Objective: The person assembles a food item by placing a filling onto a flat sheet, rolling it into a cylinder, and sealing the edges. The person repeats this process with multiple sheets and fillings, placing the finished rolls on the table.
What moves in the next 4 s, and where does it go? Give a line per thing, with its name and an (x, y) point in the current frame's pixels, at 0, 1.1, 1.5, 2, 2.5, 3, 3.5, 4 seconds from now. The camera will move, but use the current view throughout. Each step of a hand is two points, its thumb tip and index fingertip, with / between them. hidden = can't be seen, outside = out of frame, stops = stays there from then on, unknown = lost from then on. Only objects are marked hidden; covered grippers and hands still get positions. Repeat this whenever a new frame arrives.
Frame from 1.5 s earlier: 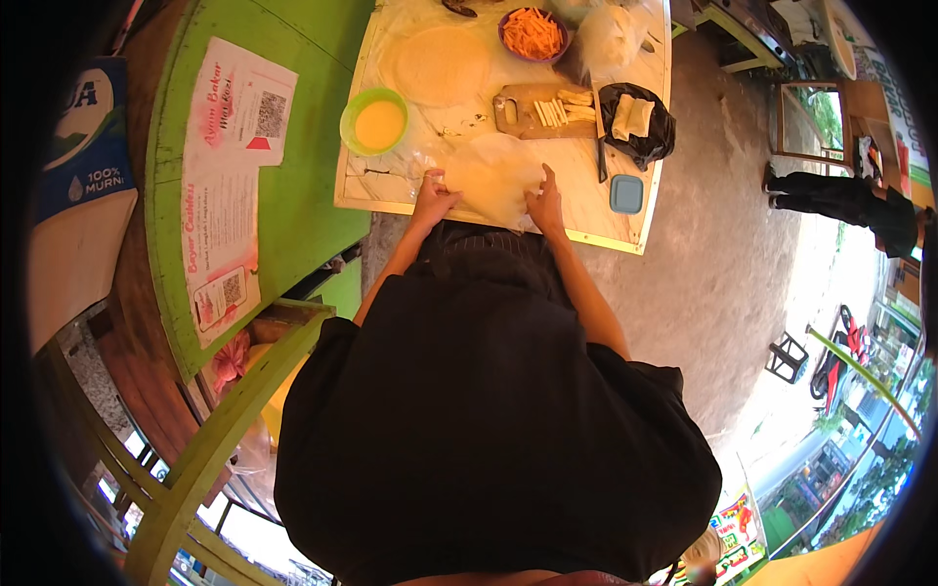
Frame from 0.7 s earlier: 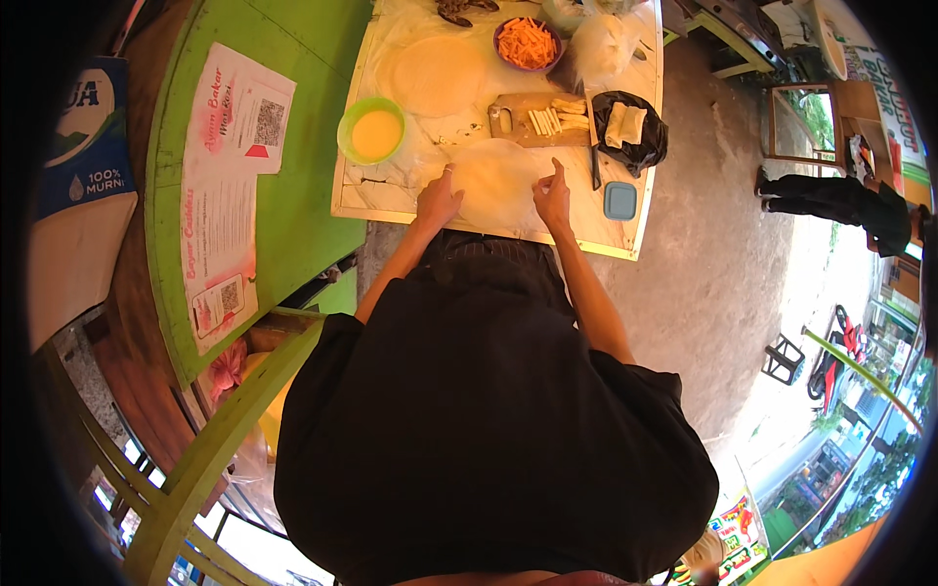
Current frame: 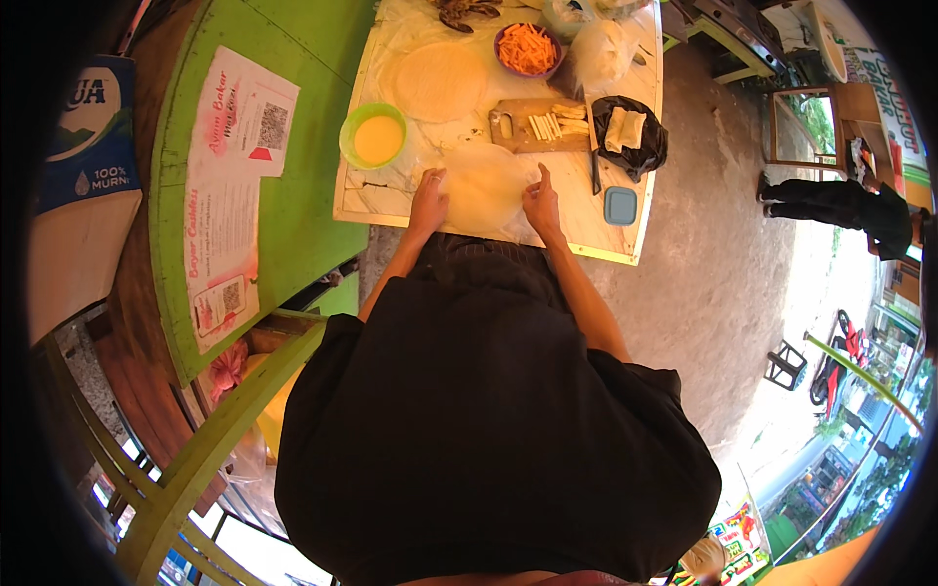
yellow banana strip: (573, 127) (573, 127) (573, 127) (567, 126) (517, 147) (477, 187) stops
left hand: (443, 193)/(444, 170) (445, 210)/(441, 182) (444, 207)/(440, 178) (444, 207)/(440, 178) (449, 207)/(445, 177) (450, 206)/(439, 169) (441, 214)/(435, 182) (445, 173)/(442, 155)
right hand: (526, 190)/(539, 165) (576, 135)/(584, 104) (579, 137)/(582, 102) (572, 135)/(571, 110) (524, 151)/(526, 129) (486, 190)/(487, 170) (489, 193)/(482, 176) (519, 169)/(538, 146)

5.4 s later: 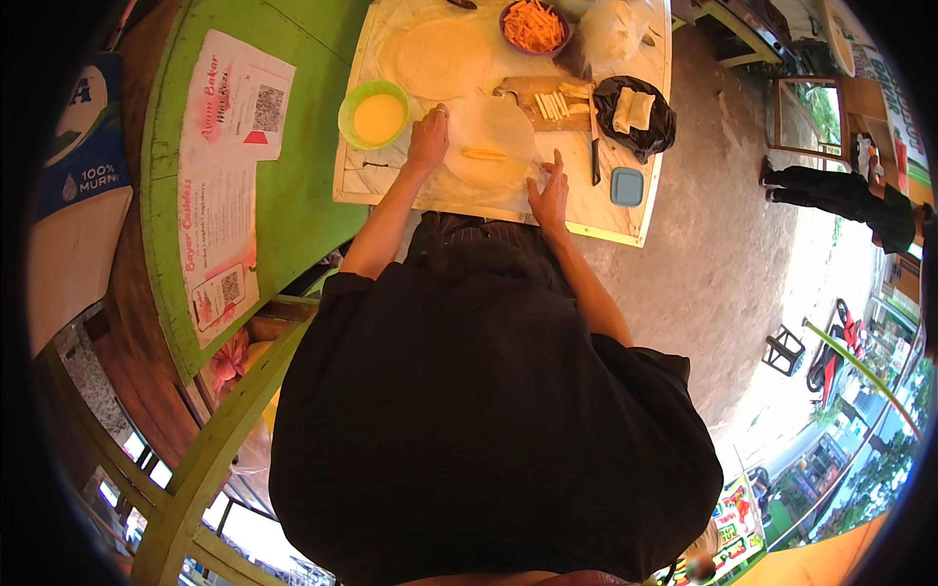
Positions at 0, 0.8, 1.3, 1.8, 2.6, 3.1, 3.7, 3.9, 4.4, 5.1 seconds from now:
round translucent spring roll wrapper: (488, 144) (489, 141) (486, 148) (483, 146) (468, 163) (468, 168) (498, 144) (516, 134) (508, 117) (490, 116)
clear plastic sheet: (476, 163) (474, 169) (472, 174) (472, 174) (472, 174) (472, 174) (472, 174) (475, 167) (460, 157) (443, 153)
yellow banana strip: (484, 154) (487, 158) (484, 162) (480, 160) (468, 164) (466, 168) (501, 151) (509, 140) hidden hidden
left hand: (447, 120)/(447, 112) (468, 215)/(469, 210) (440, 149)/(443, 131) (440, 148)/(436, 126) (443, 155)/(438, 147) (445, 148)/(446, 146) (460, 172)/(455, 150) (450, 190)/(442, 160) (433, 199)/(410, 179) (420, 211)/(407, 202)
right hand: (531, 179)/(557, 150) (540, 153)/(552, 130) (529, 150)/(552, 128) (497, 120)/(504, 87) (477, 157)/(470, 129) (475, 190)/(471, 142) (505, 157)/(522, 124) (511, 154)/(529, 120) (506, 144)/(526, 106) (485, 131)/(504, 93)

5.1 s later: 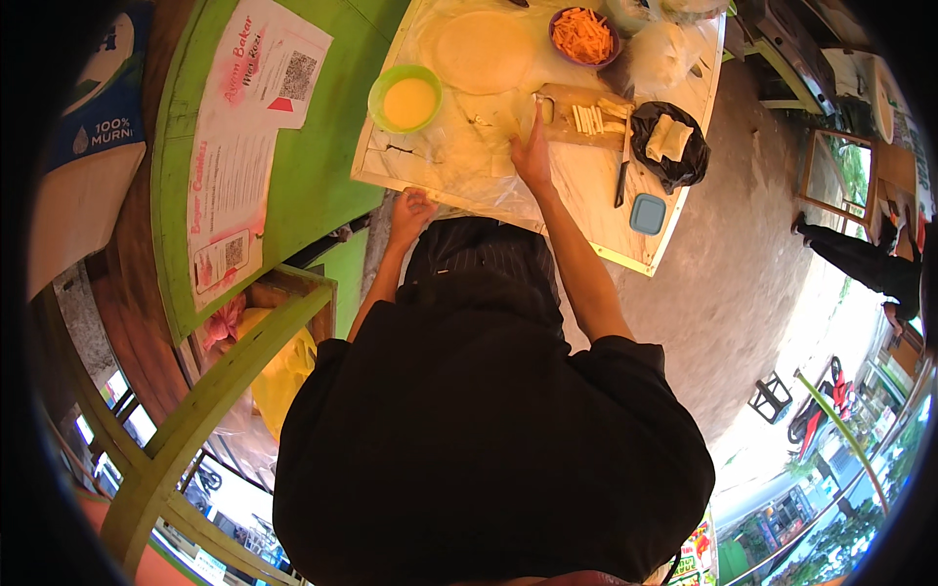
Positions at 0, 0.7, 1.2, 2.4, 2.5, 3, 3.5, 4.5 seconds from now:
round translucent spring roll wrapper: (522, 123) (518, 135) (538, 136) (530, 136) (525, 142) (485, 160) (485, 175) (492, 177)
clear plastic sheet: (467, 154) (479, 155) hidden (484, 166) stops
yellow banana strip: hidden (512, 142) (530, 142) (523, 147) (519, 151) (482, 162) (485, 175) (492, 182)
left hand: (435, 207)/(424, 195) (469, 188)/(477, 165) unknown
right hand: (514, 138)/(539, 102) (511, 151)/(542, 114) (530, 153)/(558, 118) (529, 156)/(541, 113) (522, 158)/(533, 115) (504, 163)/(498, 135) (503, 202)/(489, 179) (505, 200)/(503, 179)

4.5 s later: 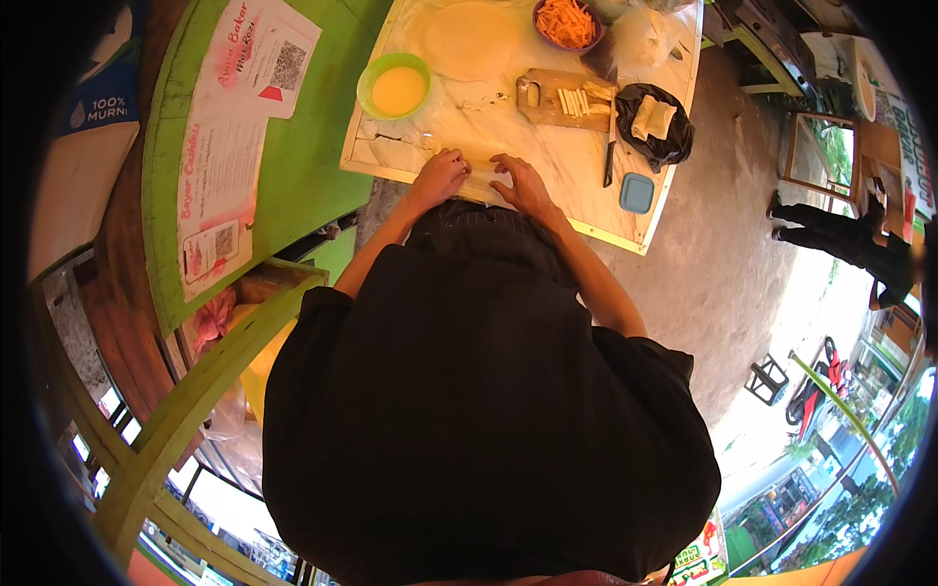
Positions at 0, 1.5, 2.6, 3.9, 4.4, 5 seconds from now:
left hand: (464, 177)/(467, 172) (465, 170)/(469, 153) (470, 166)/(472, 154) (469, 160)/(463, 151) (461, 149)/(458, 145) (461, 150)/(458, 144)
right hand: (494, 183)/(492, 162) (494, 156)/(491, 141) (500, 170)/(498, 155) (554, 160)/(557, 156) (604, 154)/(607, 150) (584, 106)/(592, 95)

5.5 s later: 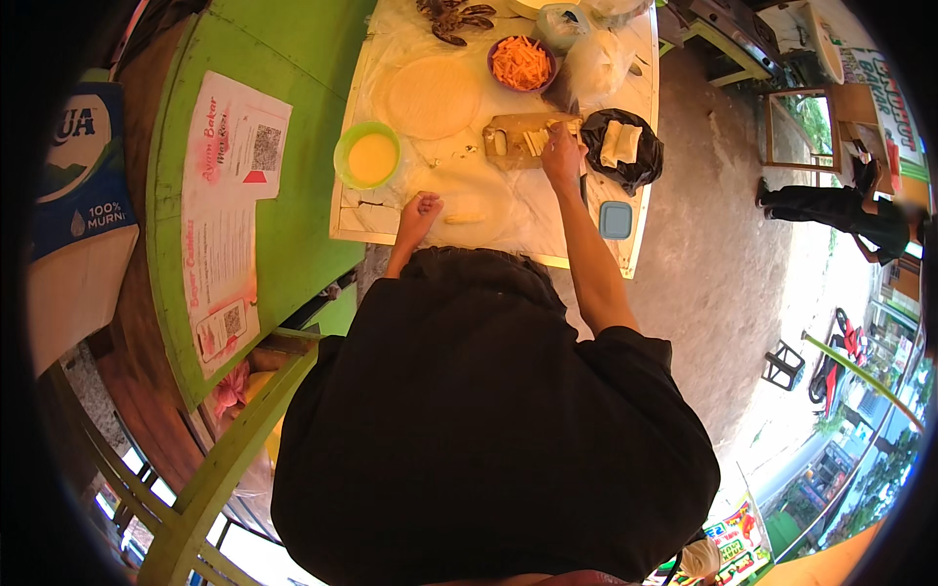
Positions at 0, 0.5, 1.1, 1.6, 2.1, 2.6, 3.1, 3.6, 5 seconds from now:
pale cheese stick: (547, 139) (549, 132) (461, 206) stops
clear bag of chocolate sprinkles: (560, 88) (560, 88) (560, 88) (560, 88) (560, 88) (570, 86) (566, 102) (515, 219) (513, 229)
left hand: (442, 202)/(438, 198) (442, 198)/(439, 194) (457, 215)/(456, 201) (456, 224)/(458, 212) (455, 225)/(459, 211) (451, 213)/(452, 200) (520, 190)/(494, 155) (529, 212)/(519, 209) (532, 229)/(530, 228)
right hand: (550, 141)/(554, 126) (543, 145)/(546, 125) (476, 211)/(470, 198) (475, 220)/(469, 201) (480, 214)/(479, 196) (580, 65)/(593, 70) (584, 102)/(590, 115) (500, 202)/(502, 201) (459, 208)/(468, 208)

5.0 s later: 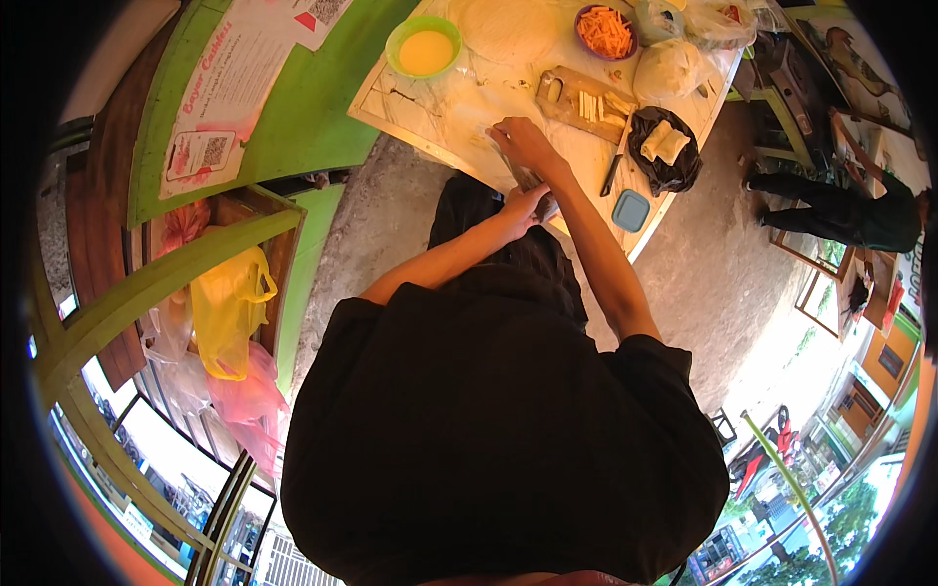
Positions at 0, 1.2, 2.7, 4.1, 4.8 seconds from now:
clear bag of chocolate sprinkles: (529, 179) (525, 177) (597, 114) (626, 70) (626, 70)
left hand: (550, 183)/(547, 184) (552, 190)/(550, 194) (484, 179)/(489, 177) (472, 170)/(478, 157) (474, 159)/(475, 155)
right hand: (489, 132)/(496, 137) (491, 135)/(499, 141) (627, 113)/(620, 114) (513, 178)/(513, 169) (501, 175)/(507, 165)

